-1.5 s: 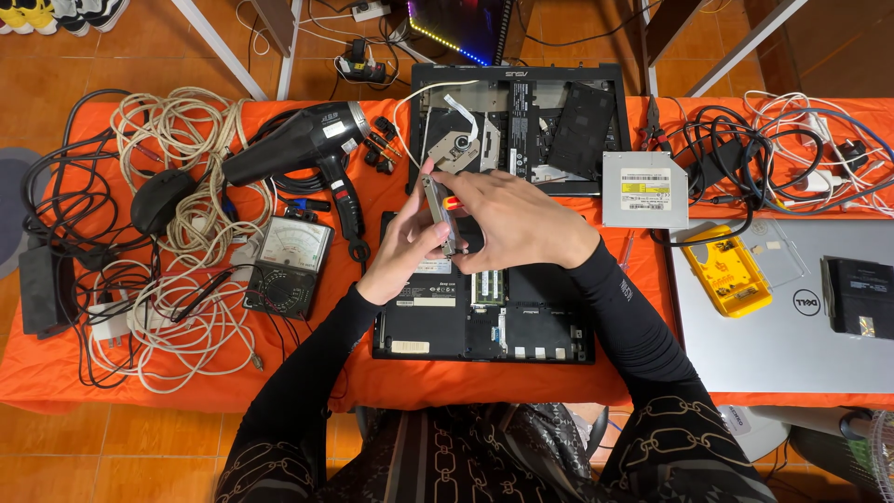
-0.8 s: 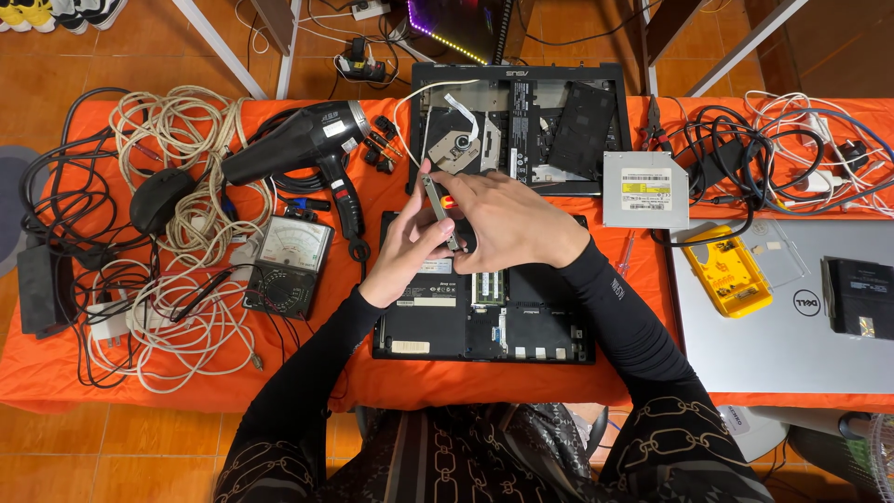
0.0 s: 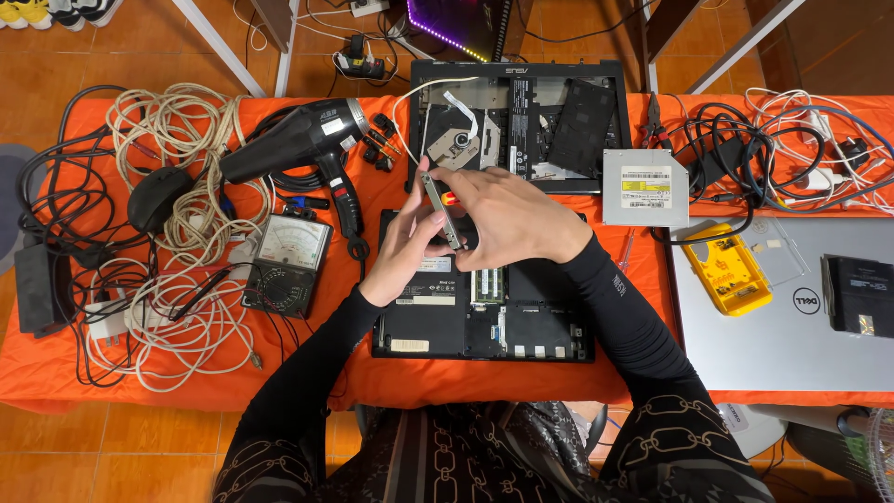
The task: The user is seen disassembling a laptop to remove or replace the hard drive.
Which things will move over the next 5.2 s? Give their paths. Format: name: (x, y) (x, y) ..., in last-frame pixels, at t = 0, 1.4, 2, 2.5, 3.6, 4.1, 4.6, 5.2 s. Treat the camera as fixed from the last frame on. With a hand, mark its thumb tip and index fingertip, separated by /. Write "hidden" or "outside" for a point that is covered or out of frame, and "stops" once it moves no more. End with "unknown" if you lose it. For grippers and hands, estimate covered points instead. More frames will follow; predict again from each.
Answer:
left hand: (441, 214)/(420, 159) (461, 268)/(429, 166) (454, 267)/(430, 167) (455, 267)/(433, 173) (453, 271)/(417, 167) (455, 262)/(423, 169) (452, 259)/(420, 170) (457, 266)/(429, 179)
right hand: (461, 258)/(437, 168) (460, 270)/(444, 174) (463, 265)/(448, 171) (456, 264)/(451, 181) (449, 266)/(456, 194) (448, 256)/(450, 182) (444, 256)/(447, 180) (445, 264)/(441, 174)

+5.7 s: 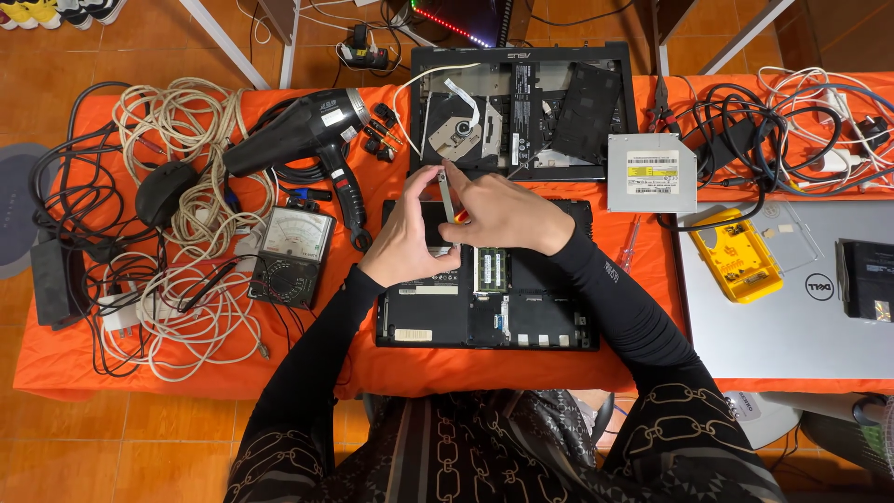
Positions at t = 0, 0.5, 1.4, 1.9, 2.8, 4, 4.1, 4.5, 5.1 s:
2.5-inch drive in metal caddy: (448, 205) (448, 206) (452, 215) (456, 218) (444, 233) (450, 238) stops
red and yellow screwdriver: hidden hidden (573, 109) (841, 142) (893, 348) (833, 346) stops
left hand: (457, 248)/(431, 169) (457, 245)/(433, 175) (458, 249)/(436, 182) (460, 255)/(441, 181) (440, 268)/(429, 203) (447, 276)/(439, 211) stops
right hand: (451, 231)/(452, 157) (445, 230)/(459, 154) (557, 129)/(551, 81) (816, 147)/(842, 111) outside (834, 344)/(837, 348) (835, 345)/(838, 349) (838, 345)/(839, 350) (842, 341)/(843, 343)

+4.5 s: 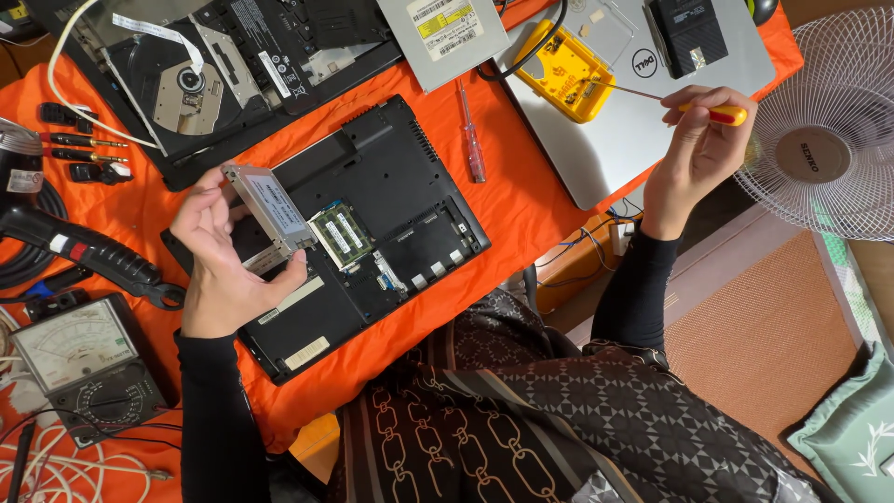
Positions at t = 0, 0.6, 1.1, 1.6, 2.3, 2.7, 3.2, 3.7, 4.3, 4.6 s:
red and yellow screwdriver: (700, 110) (702, 104) (703, 103) (704, 102) (702, 97) (706, 97) stops
right hand: (699, 103)/(699, 104) (701, 97)/(701, 96) (702, 97)/(702, 95) (705, 94)/(704, 92) (703, 91)/(702, 88) (710, 89)/(706, 88) (716, 87)/(713, 85) (716, 89)/(714, 88) stops

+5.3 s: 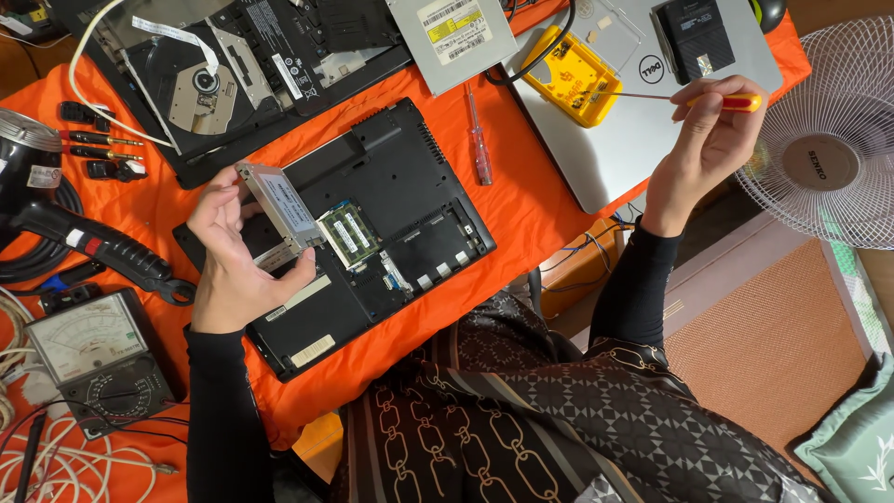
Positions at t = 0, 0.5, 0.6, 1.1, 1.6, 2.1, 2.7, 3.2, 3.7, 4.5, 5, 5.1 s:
red and yellow screwdriver: (711, 101) (711, 100) (710, 98) (712, 99) (711, 100) (714, 101) (717, 99) (711, 91) (710, 90) (708, 91) (702, 70) (701, 53)
right hand: (714, 92)/(709, 94) (714, 90)/(708, 94) (714, 89)/(708, 93) (718, 91)/(712, 92) (715, 92)/(711, 92) (721, 92)/(716, 89) (722, 91)/(716, 90) (716, 83)/(711, 81) (715, 79)/(709, 81) (712, 81)/(710, 80) (693, 59)/(698, 58) (686, 45)/(717, 24)

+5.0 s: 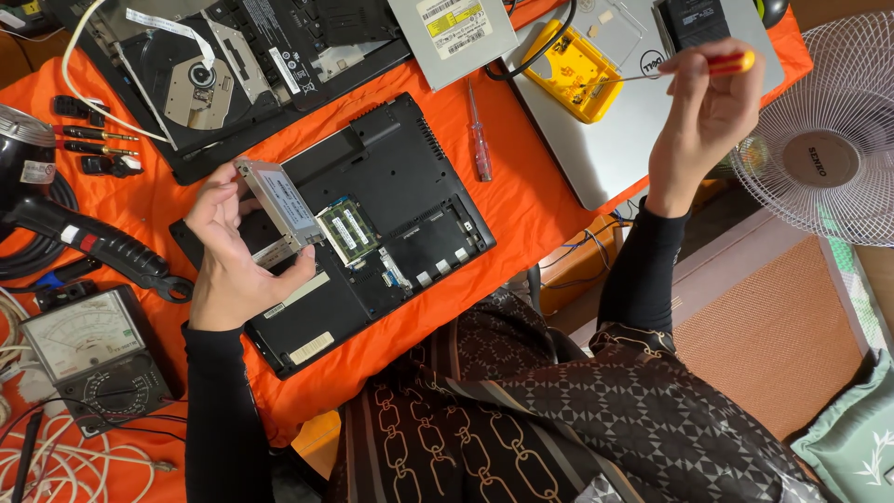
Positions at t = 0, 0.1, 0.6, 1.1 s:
red and yellow screwdriver: (704, 67) (704, 50) (677, 16) (680, 10)
right hand: (695, 56)/(701, 55) (688, 42)/(719, 20) (667, 9)/outside outside

